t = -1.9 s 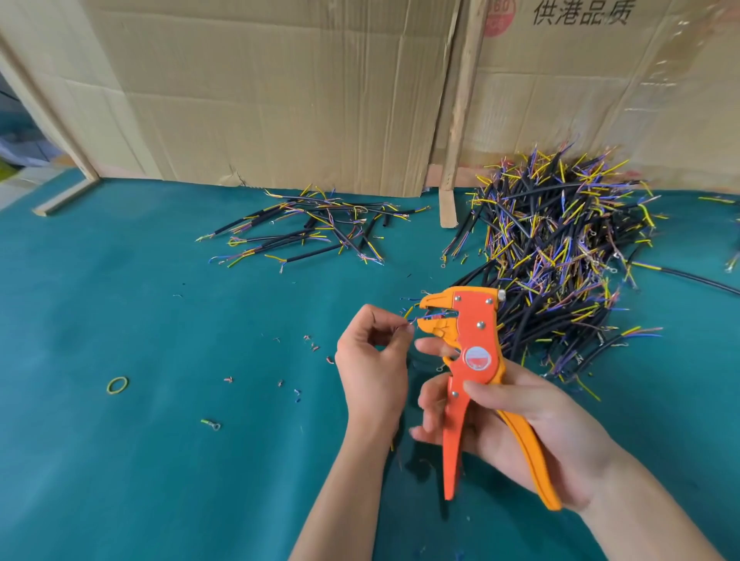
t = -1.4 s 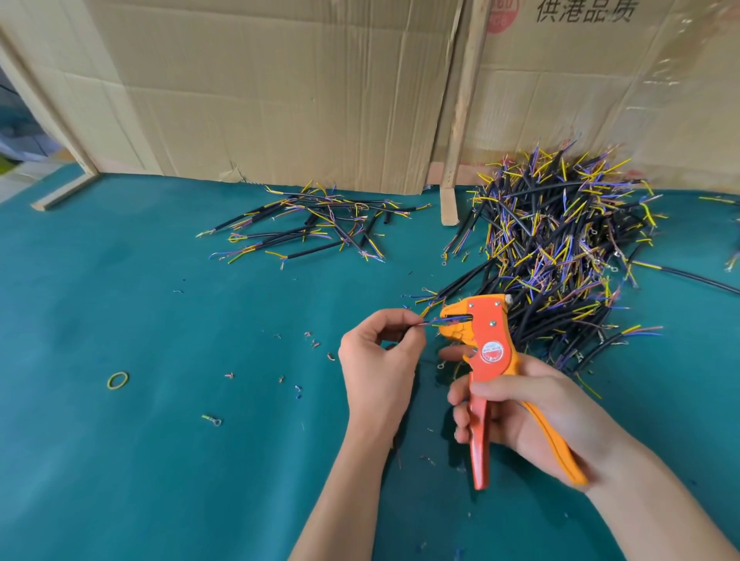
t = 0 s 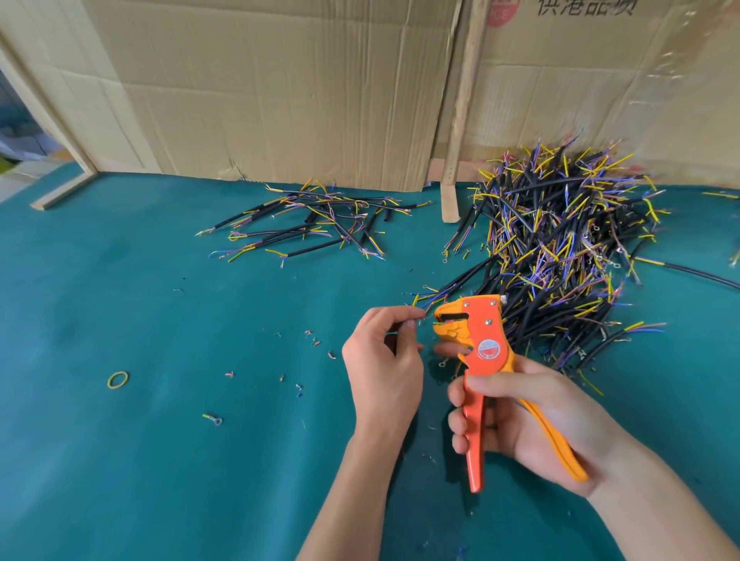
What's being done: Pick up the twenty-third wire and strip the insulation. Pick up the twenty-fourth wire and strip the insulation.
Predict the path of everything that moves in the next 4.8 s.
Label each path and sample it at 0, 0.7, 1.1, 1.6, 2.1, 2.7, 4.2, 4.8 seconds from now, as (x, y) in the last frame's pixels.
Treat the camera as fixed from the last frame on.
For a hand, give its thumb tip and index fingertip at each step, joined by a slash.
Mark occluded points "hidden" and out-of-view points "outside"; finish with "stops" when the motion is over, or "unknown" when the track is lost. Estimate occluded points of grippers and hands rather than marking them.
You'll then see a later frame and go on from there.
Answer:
orange wire stripper: (488, 355) (489, 360) (493, 356) (503, 348) (542, 338) (513, 343) (538, 331) (501, 345)
short black sheathed wire: (394, 338) (396, 340) (398, 340) (406, 340) (454, 317) hidden hidden hidden
short black sheathed wire: (314, 248) (314, 248) (314, 248) (314, 248) (314, 248) (328, 246) (429, 347) (421, 342)
left hand: (402, 325)/(425, 317) (410, 328)/(431, 322) (413, 328)/(433, 320) (428, 328)/(437, 321) (470, 298)/(481, 280) (342, 258)/(355, 237) (441, 327)/(438, 307) (417, 322)/(423, 307)
right hand: (455, 380)/(431, 349) (459, 385)/(432, 363) (464, 355)/(431, 356) (460, 355)/(447, 365) (518, 373)/(472, 341) (480, 389)/(444, 351) (522, 254)/(459, 257) (481, 380)/(449, 343)

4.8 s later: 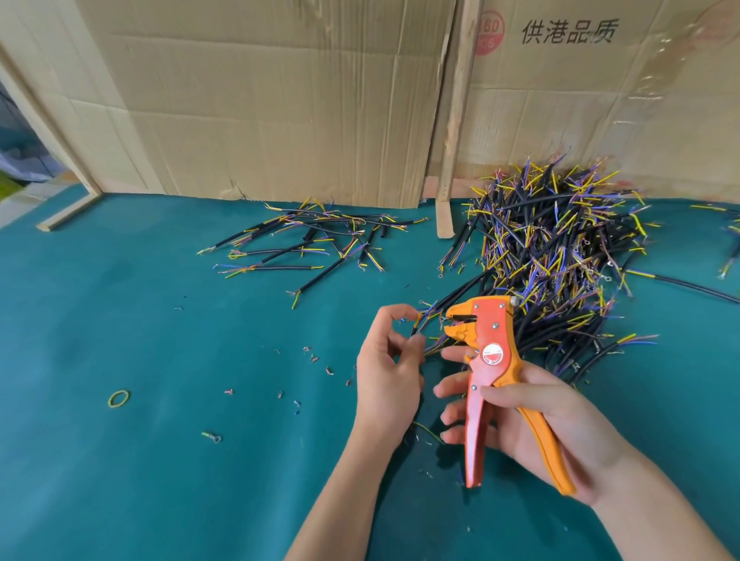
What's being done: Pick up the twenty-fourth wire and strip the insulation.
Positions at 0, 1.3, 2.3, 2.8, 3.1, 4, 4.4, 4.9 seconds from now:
orange wire stripper: (494, 360) (480, 374) (495, 359) (492, 364) (496, 367) (497, 371) (499, 371) (510, 354)
short black sheathed wire: (414, 359) (399, 362) (401, 354) (404, 361) (410, 364) (407, 365) (406, 365) (417, 375)
left hand: (413, 337)/(418, 323) (403, 329)/(417, 323) (412, 325)/(412, 331) (414, 328)/(412, 341) (417, 332)/(425, 342) (427, 336)/(433, 341) (427, 336)/(432, 342) (416, 350)/(428, 333)
right hand: (475, 395)/(443, 358) (441, 405)/(419, 373) (472, 391)/(442, 364) (461, 384)/(436, 360) (473, 398)/(444, 367) (465, 403)/(442, 379) (464, 395)/(441, 378) (468, 384)/(446, 365)

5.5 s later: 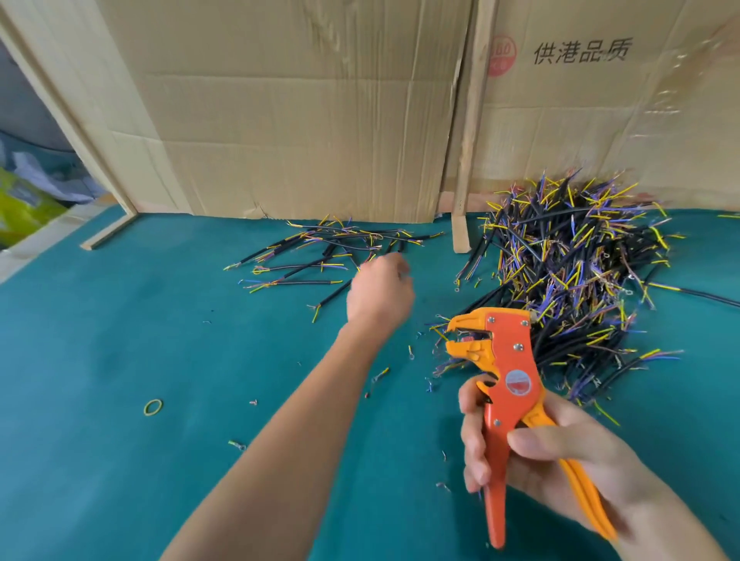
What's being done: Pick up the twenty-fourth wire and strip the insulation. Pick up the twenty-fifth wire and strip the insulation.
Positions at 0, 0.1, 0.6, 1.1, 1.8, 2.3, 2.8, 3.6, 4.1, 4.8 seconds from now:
orange wire stripper: hidden hidden hidden hidden (515, 378) (512, 379) (491, 394) (498, 391) (501, 391) (507, 390)
short black sheathed wire: (335, 294) (335, 294) hidden hidden (375, 339) (410, 361) (406, 364) (411, 365) stops

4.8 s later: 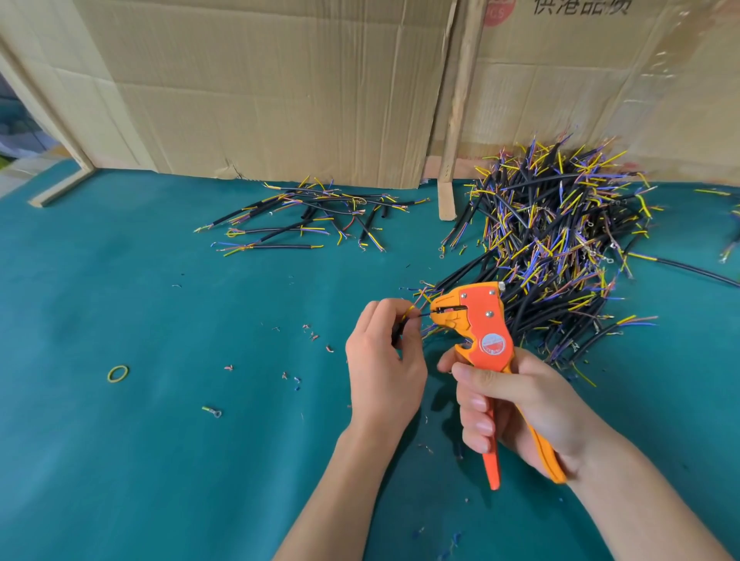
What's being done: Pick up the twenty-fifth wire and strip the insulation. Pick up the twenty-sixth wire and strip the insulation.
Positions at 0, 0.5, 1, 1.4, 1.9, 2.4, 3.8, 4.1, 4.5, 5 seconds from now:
orange wire stripper: (493, 350) (495, 340) (482, 349) (483, 354) (489, 351) (484, 353) (513, 336) (488, 347) (484, 349) (495, 342)
short black sheathed wire: (399, 330) (399, 331) (387, 328) (393, 331) (393, 331) (391, 330) (452, 301) hidden hidden hidden
short black sheathed wire: (282, 246) (282, 246) (282, 246) (282, 246) (282, 246) (282, 246) (282, 246) (282, 246) (271, 247) (403, 275)
left hand: (406, 318)/(412, 319) (411, 317)/(418, 320) (398, 312)/(407, 323) (405, 315)/(413, 320) (405, 315)/(415, 320) (403, 315)/(412, 320) (460, 259)/(465, 250) (298, 256)/(313, 240) (298, 246)/(302, 246) (386, 259)/(384, 256)
right hand: (448, 375)/(438, 374) (469, 376)/(444, 354) (455, 376)/(430, 347) (448, 390)/(428, 355) (454, 371)/(430, 359) (450, 390)/(427, 363) (484, 375)/(447, 344) (453, 390)/(425, 364) (447, 394)/(420, 366) (463, 383)/(434, 353)

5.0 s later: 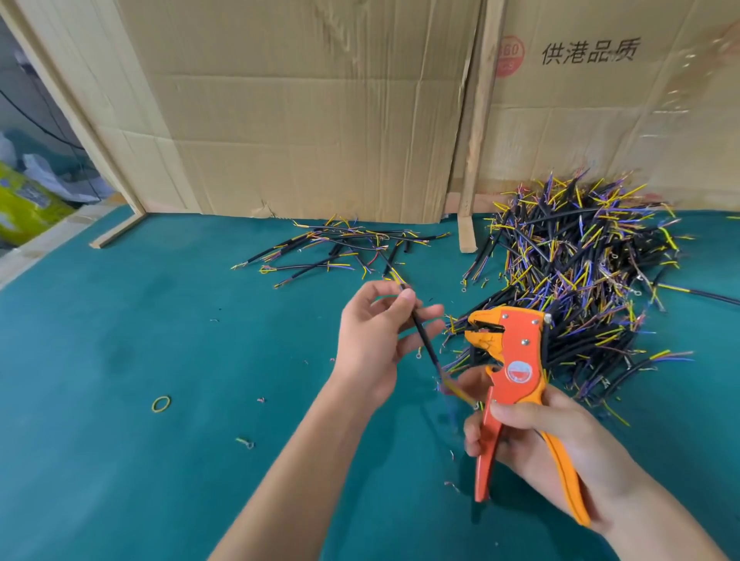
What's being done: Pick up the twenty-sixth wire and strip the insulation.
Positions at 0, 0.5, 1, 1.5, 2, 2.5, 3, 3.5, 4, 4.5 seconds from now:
orange wire stripper: (518, 379) (548, 362) (543, 366) (539, 368) (503, 394) (510, 392) (507, 393) (507, 387) (503, 391) (512, 390)
short black sheathed wire: (423, 333) (445, 365) (458, 395) (432, 387) (383, 403) stops
left hand: (409, 296)/(406, 293) (380, 353)/(360, 356) (464, 375)/(483, 367) (439, 361)/(449, 359) (407, 349)/(419, 349) (410, 351)/(421, 351) (412, 353)/(421, 352) (405, 352)/(414, 354) (409, 356)/(419, 356) (410, 356)/(420, 356)
right hand: (487, 421)/(458, 389) (515, 394)/(481, 365) (510, 395)/(479, 366) (502, 395)/(473, 362) (474, 437)/(447, 415) (468, 429)/(452, 409) (468, 434)/(451, 411) (470, 433)/(452, 398) (463, 438)/(446, 409) (465, 414)/(451, 406)

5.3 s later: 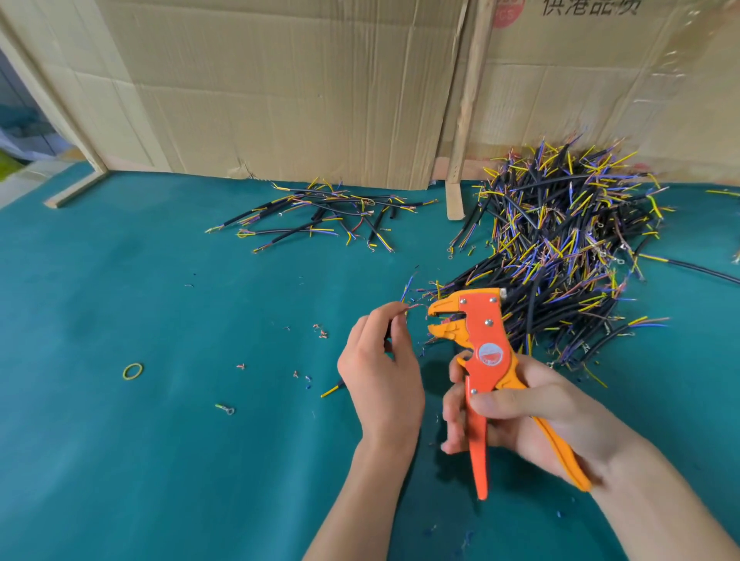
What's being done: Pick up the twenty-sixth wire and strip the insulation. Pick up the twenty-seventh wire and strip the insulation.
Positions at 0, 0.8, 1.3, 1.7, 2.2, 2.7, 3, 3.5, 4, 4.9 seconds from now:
orange wire stripper: (490, 361) (482, 357) (483, 359) (489, 358) (503, 346) (523, 340) (552, 323) (474, 357) (474, 356) (510, 326)
short black sheathed wire: (386, 344) (390, 338) (392, 338) (393, 338) (395, 347) (433, 307) hidden hidden hidden hidden
short black sheathed wire: (288, 234) (288, 234) (288, 234) (288, 234) (288, 234) (288, 234) (288, 234) (312, 217) (317, 207) (409, 352)
left hand: (393, 319)/(405, 314) (400, 320)/(411, 317) (400, 322)/(412, 318) (402, 323)/(413, 320) (410, 323)/(418, 318) (437, 299)/(455, 282) (410, 239)/(420, 232) (304, 246)/(314, 225) (319, 206)/(325, 207) (410, 312)/(415, 309)
right hand: (466, 414)/(444, 379) (439, 408)/(436, 372) (441, 397)/(440, 374) (441, 385)/(445, 378) (445, 379)/(453, 363) (500, 384)/(469, 351) (543, 355)/(499, 320) (450, 415)/(426, 378) (442, 403)/(423, 374) (486, 357)/(457, 320)

